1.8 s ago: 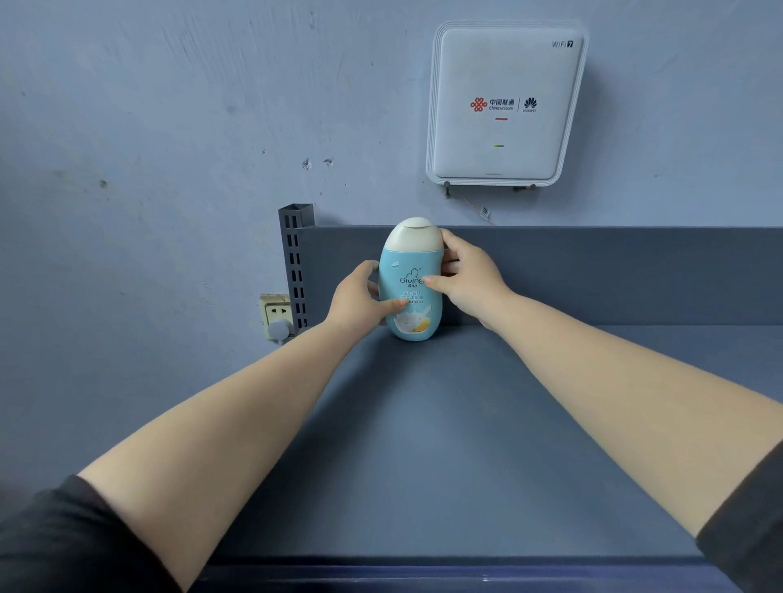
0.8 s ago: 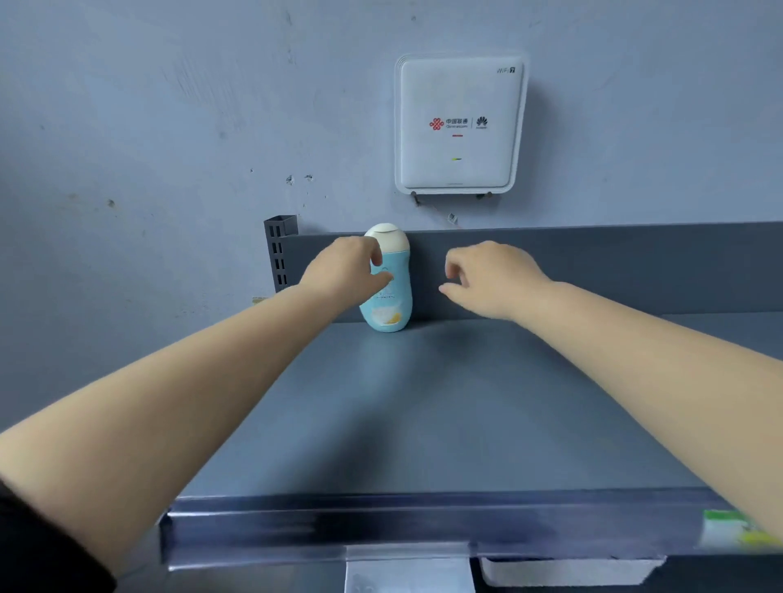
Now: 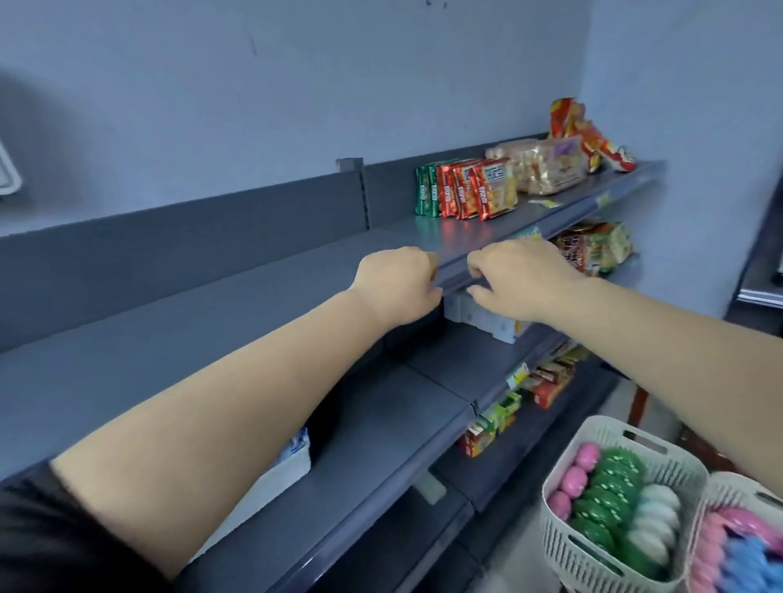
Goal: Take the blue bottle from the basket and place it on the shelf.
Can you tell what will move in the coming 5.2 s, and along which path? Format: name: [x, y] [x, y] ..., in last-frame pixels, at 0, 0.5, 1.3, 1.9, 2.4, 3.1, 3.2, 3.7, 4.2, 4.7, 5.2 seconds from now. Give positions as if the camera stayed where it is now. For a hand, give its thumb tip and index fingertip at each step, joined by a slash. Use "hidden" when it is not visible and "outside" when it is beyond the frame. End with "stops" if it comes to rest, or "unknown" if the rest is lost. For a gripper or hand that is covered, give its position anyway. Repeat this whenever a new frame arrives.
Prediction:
blue bottle with white cap and yellow mark: [661, 496] [661, 496] [661, 496] [651, 492] [666, 471] [698, 308] [698, 288] [653, 231] [542, 215] [316, 256] [5, 328]
left hand: [438, 277]/[427, 270] [618, 347]/[604, 343] [639, 465]/[645, 461] [642, 496]/[643, 490] [652, 475]/[654, 459] [690, 319]/[681, 308] [688, 300]/[676, 292] [648, 240]/[628, 239] [536, 228]/[509, 227] [310, 266]/[292, 269] [7, 344]/outside
right hand: [464, 277]/[474, 268] [635, 350]/[643, 347] [663, 465]/[666, 456] [654, 498]/[656, 492] [665, 462]/[677, 460] [700, 272]/[705, 284] [704, 253]/[707, 262] [670, 206]/[657, 193] [550, 176]/[535, 161] [323, 196]/[308, 182] outside

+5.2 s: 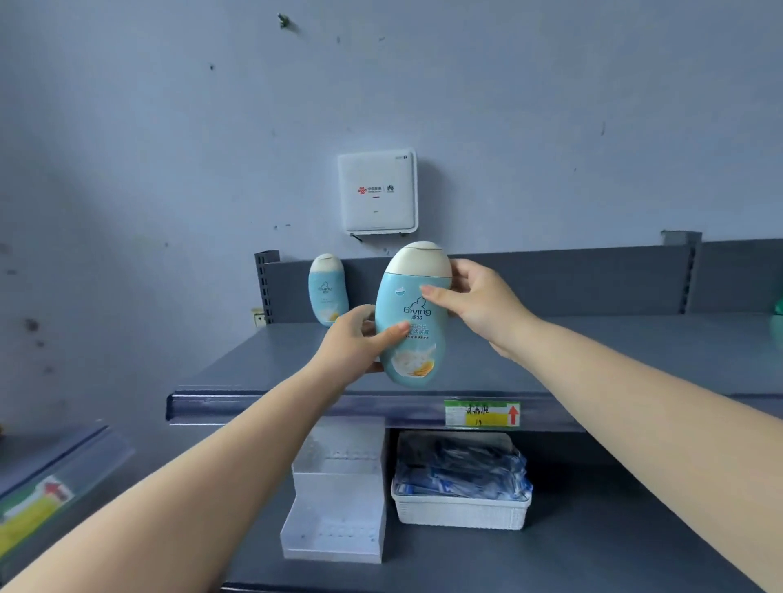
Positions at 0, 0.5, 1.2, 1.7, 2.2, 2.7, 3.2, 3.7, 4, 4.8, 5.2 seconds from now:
blue bottle with white cap and yellow mark: [414, 313] [354, 295] [315, 292] stops
left hand: [408, 321]/[400, 321] [350, 305]/[346, 301] [315, 301]/[313, 297] [315, 307]/[314, 302] [318, 306]/[314, 303] [318, 259]/[308, 237] [531, 305]/[533, 297] outside outside outside outside
right hand: [418, 287]/[422, 268] [357, 276]/[361, 260] [317, 280]/[330, 268] [317, 286]/[327, 274] [319, 287]/[333, 273] [363, 264]/[371, 251] [588, 308]/[594, 304] outside outside outside outside

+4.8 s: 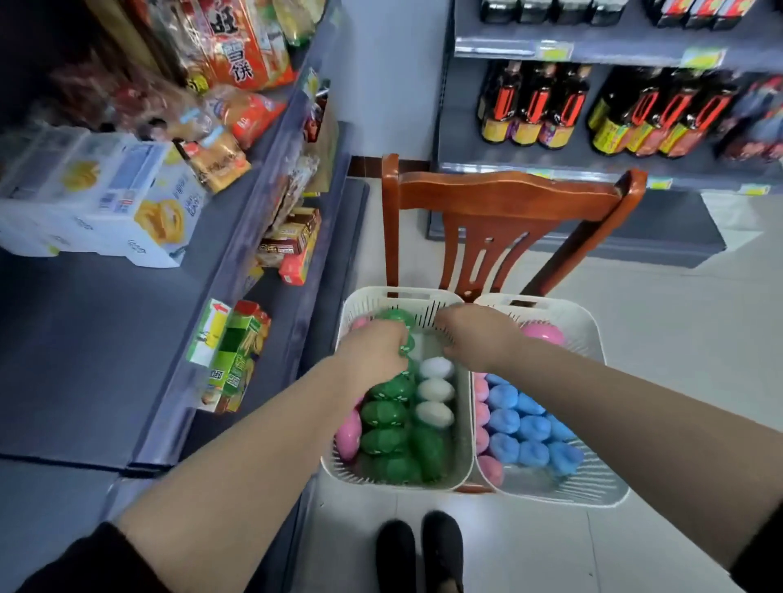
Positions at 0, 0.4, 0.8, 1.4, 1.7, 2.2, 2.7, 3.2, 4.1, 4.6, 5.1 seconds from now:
pale blue bottle with green label: [436, 368] [436, 368] [427, 366] [431, 357] [438, 335] [458, 282] [451, 180] hidden hidden hidden hidden
left hand: [403, 354]/[405, 345] [415, 372]/[422, 359] [412, 370]/[420, 358] [422, 366]/[424, 337] [431, 342]/[428, 312] [435, 307]/[442, 270] [414, 233]/[413, 170] unknown
right hand: [445, 335]/[441, 321] [445, 366]/[443, 350] [437, 364]/[437, 364] [430, 353]/[437, 341] [436, 329]/[448, 316] [457, 235]/[470, 237] outside unknown

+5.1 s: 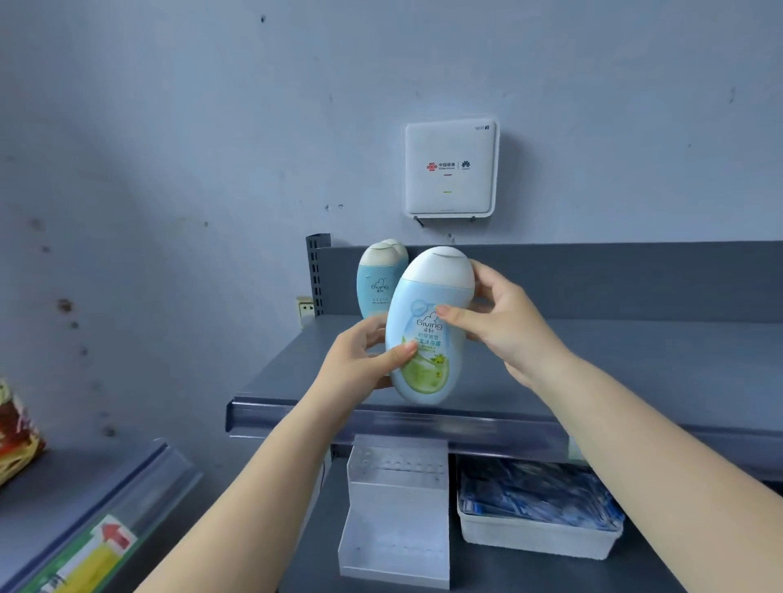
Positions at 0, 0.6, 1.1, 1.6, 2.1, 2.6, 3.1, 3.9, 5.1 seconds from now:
pale blue bottle with green label: [429, 325] [383, 297] [378, 296] [378, 294] stops
left hand: [417, 343]/[416, 322] [375, 310]/[370, 298] [374, 310]/[370, 299] [372, 307]/[368, 297] [367, 275]/[351, 249] [616, 397]/[609, 390] outside outside outside
right hand: [432, 310]/[441, 264] [381, 292]/[399, 263] [376, 291]/[390, 266] [375, 290]/[390, 265] [415, 287]/[424, 262] [679, 399]/[689, 385] outside unknown

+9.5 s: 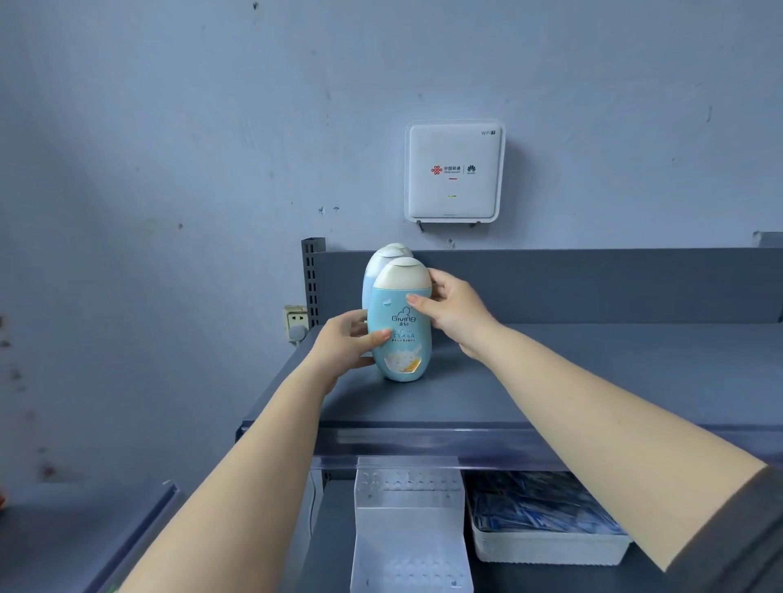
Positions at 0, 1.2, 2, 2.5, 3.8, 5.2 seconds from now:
blue bottle with white cap and yellow mark: [400, 320] [392, 312] [422, 314] hidden hidden hidden
left hand: [392, 329]/[390, 317] [376, 313]/[357, 299] [696, 359]/[685, 352] outside outside unknown
right hand: [405, 296]/[404, 278] [406, 290]/[425, 259] [756, 366]/[756, 366] outside outside unknown

